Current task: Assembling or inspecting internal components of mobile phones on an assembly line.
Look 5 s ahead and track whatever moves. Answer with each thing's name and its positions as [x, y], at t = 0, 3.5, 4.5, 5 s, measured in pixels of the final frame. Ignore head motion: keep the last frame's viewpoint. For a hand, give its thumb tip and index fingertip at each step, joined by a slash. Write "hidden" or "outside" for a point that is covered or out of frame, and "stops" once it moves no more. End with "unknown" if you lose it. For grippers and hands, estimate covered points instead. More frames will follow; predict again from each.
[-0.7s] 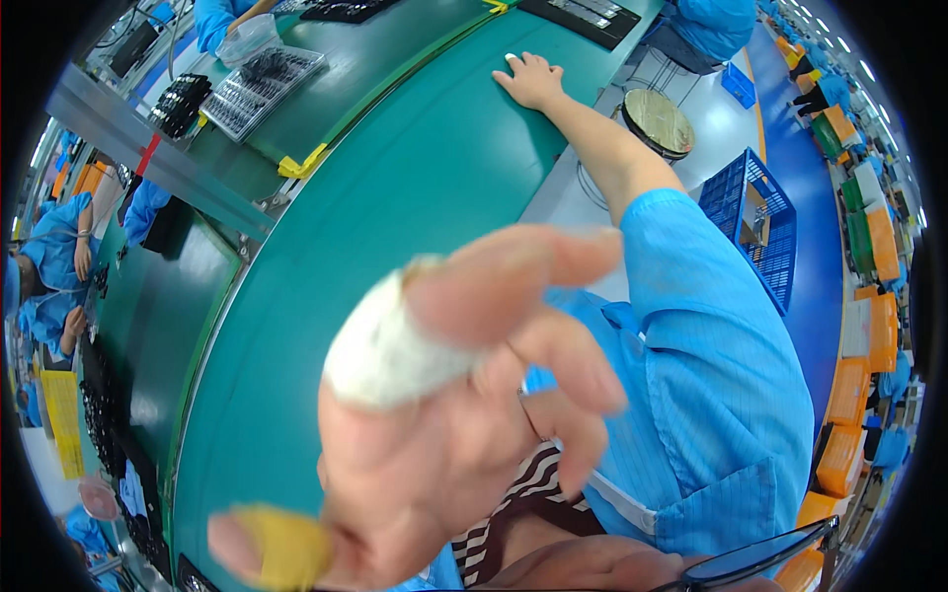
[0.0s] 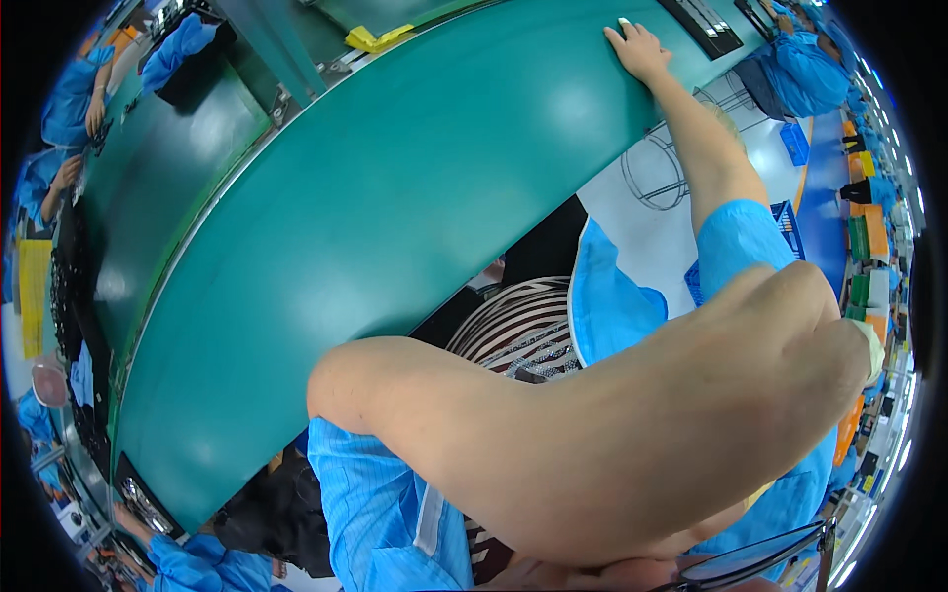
black foam mat: [148, 497] [148, 497] [148, 497] [195, 502]
left hand: [727, 429]/[760, 397] [110, 495]/[98, 482] [280, 351]/[219, 369] [277, 471]/[265, 469]

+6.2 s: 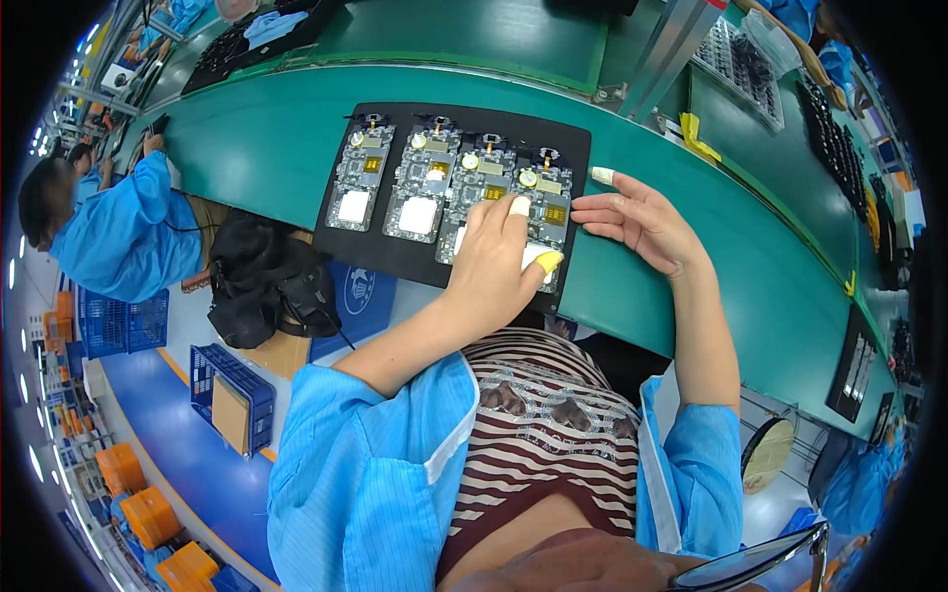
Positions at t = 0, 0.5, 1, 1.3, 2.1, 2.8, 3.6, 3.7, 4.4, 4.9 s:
phone circuit board: [545, 215] [537, 193] [530, 185] [565, 258] [577, 256] [588, 248] [602, 247] [603, 247] [601, 206] [601, 206]
left hand: [539, 256]/[524, 205] [545, 241]/[527, 185] [529, 221]/[512, 192] [514, 246]/[528, 206] [527, 252]/[531, 246] [538, 248]/[538, 244] [539, 250]/[530, 256] [535, 249]/[531, 254] [499, 206]/[477, 189] [433, 182]/[437, 163]
right hand: [615, 193]/[594, 179] [645, 188]/[594, 170] [658, 206]/[598, 163] [619, 181]/[594, 165] [608, 210]/[581, 196] [601, 214]/[575, 197] [599, 220]/[578, 211] [595, 222]/[575, 216] [614, 188]/[603, 167] [633, 180]/[624, 156]

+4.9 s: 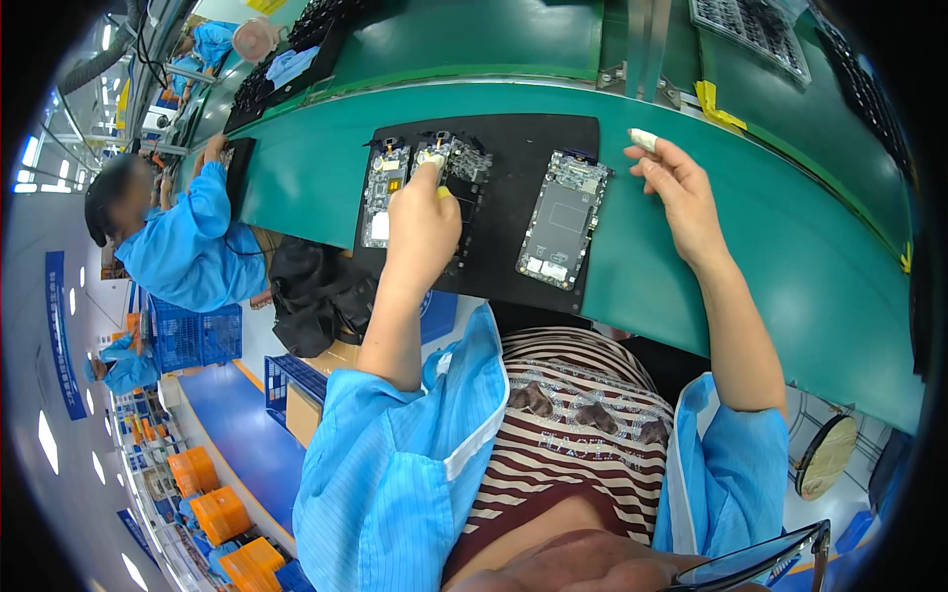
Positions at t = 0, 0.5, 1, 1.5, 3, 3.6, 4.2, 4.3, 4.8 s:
phone circuit board: [461, 197] [567, 266] [573, 259] [568, 257] [326, 159] [294, 165] stops
phone circuit board: [427, 160] [427, 160] [427, 160] [427, 160] [427, 160] [427, 160] [427, 160] [401, 176] [423, 195]
left hand: [440, 195]/[441, 176] [545, 249]/[570, 222] [541, 254]/[562, 222] [546, 252]/[560, 229] [315, 146]/[314, 141] [301, 149]/[300, 146] [430, 170]/[404, 155] [462, 195]/[426, 180] [429, 190]/[434, 185]
right hand: [644, 161]/[634, 137] [616, 194]/[582, 192] [614, 204]/[587, 196] [617, 198]/[592, 188] [633, 196]/[609, 166] [641, 195]/[622, 159] [640, 197]/[619, 163] [638, 199]/[617, 164] [639, 188]/[617, 161]

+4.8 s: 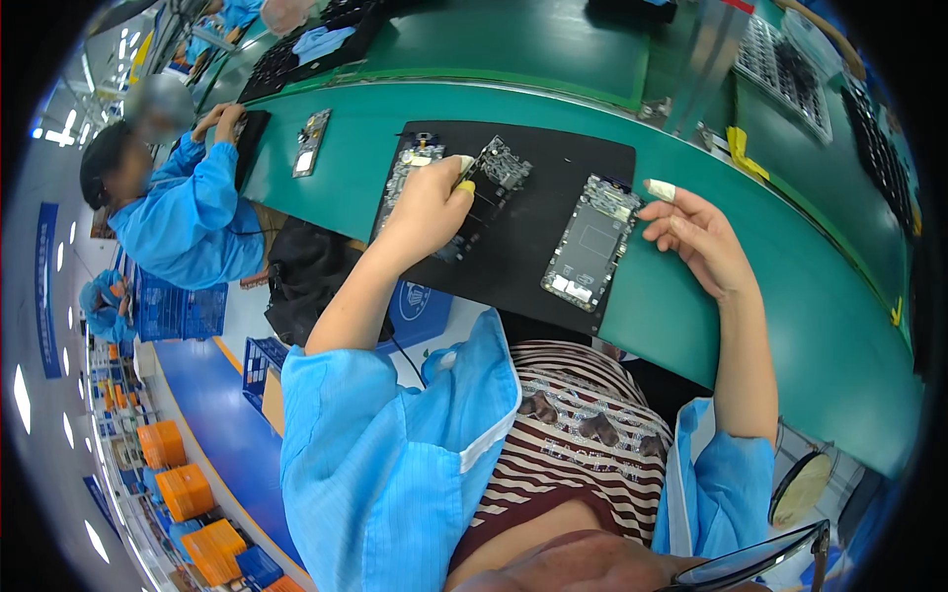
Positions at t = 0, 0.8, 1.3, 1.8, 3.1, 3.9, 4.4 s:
phone circuit board: [483, 197] [594, 292] [595, 287] [596, 284] [592, 277] [511, 209] [516, 212]
left hand: [462, 190]/[466, 185] [576, 277]/[599, 260] [574, 271]/[596, 255] [575, 271]/[593, 260] [573, 261]/[562, 272] [499, 185]/[517, 177] [453, 181]/[429, 159]
right hand: [672, 220]/[651, 190] [647, 234]/[619, 221] [649, 242]/[620, 215] [652, 246]/[621, 208] [636, 238]/[615, 221] [664, 200]/[647, 180] [663, 206]/[650, 184]

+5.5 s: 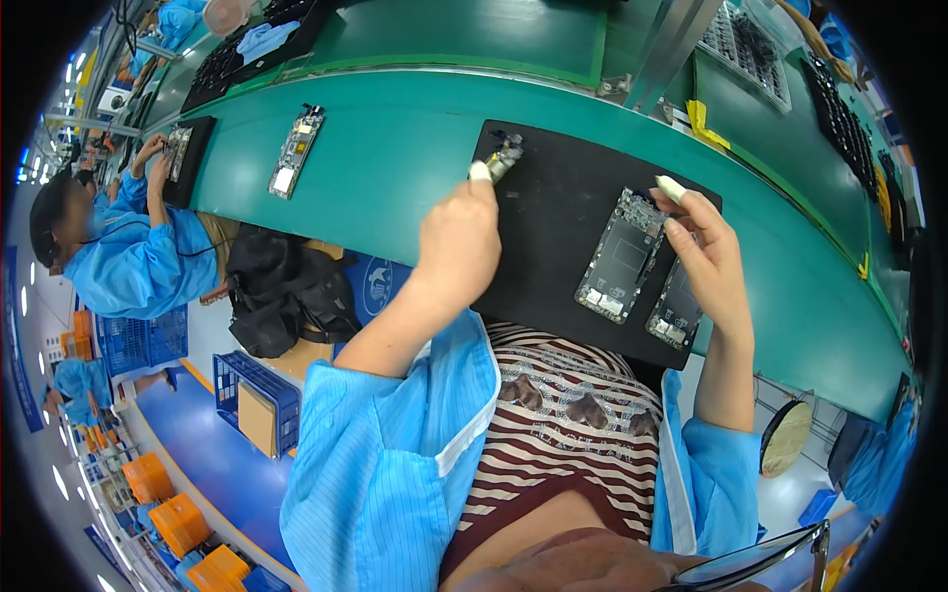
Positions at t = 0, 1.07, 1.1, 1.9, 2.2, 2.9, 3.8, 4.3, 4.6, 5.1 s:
phone circuit board: [496, 170] [558, 276] [558, 276] [563, 271] [566, 270] [567, 274] [567, 254] [568, 236] stops
phone circuit board: [296, 151] [296, 151] [296, 151] [296, 151] [296, 151] [296, 151] [296, 151] [296, 151] [294, 156] [325, 155]
left hand: [475, 210]/[478, 191] [539, 263]/[556, 252] [539, 263]/[555, 252] [548, 262]/[549, 260] [549, 260]/[551, 259] [546, 256]/[551, 259] [551, 235]/[558, 231] [536, 197]/[521, 187] [341, 141]/[312, 136] [314, 135]/[312, 136]
right hand: [672, 223]/[666, 185] [612, 229]/[588, 220] [613, 231]/[590, 217] [612, 242]/[594, 218] [612, 245]/[597, 227] [612, 256]/[596, 245] [610, 218]/[600, 214] [657, 246]/[658, 195] [650, 274]/[649, 226] [616, 269]/[605, 223]

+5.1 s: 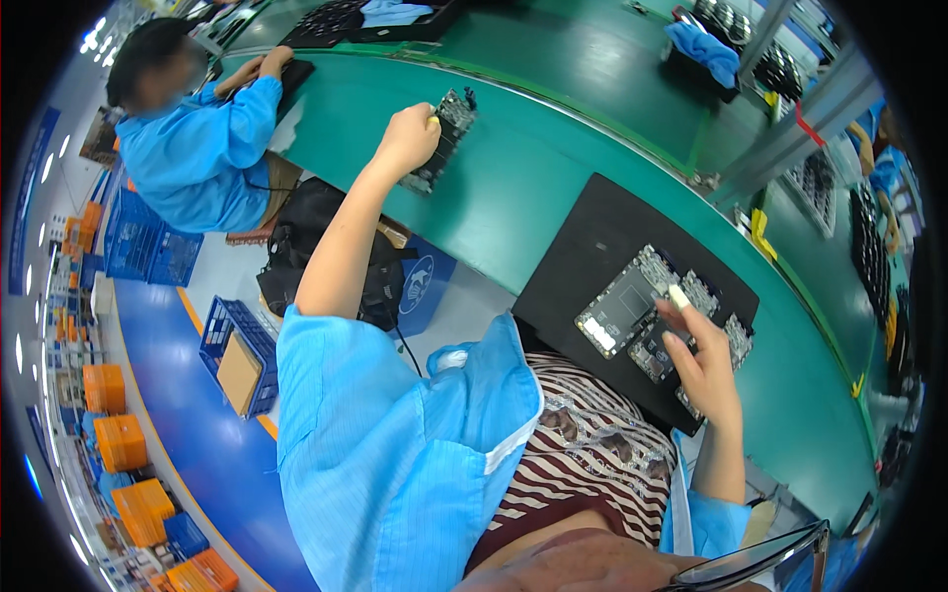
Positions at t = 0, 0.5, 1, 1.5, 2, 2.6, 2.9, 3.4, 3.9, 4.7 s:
phone circuit board: [440, 142] [614, 312] [624, 319] [622, 321] [623, 318] [623, 316] [621, 318] [626, 317] [621, 317] [630, 298]
left hand: [429, 118]/[424, 118] [602, 284]/[613, 295] [604, 308]/[617, 302] [595, 307]/[609, 303] [602, 305]/[609, 302] [595, 308]/[610, 301] [592, 307]/[606, 299] [598, 304]/[611, 296] [590, 298]/[601, 297] [605, 279]/[621, 269]
right hand: [671, 335]/[673, 294] [669, 266]/[636, 255] [668, 294]/[652, 269] [662, 304]/[649, 273] [660, 292]/[650, 263] [656, 290]/[648, 262] [658, 296]/[649, 264] [662, 291]/[649, 271] [653, 299]/[649, 305] [680, 297]/[672, 292]

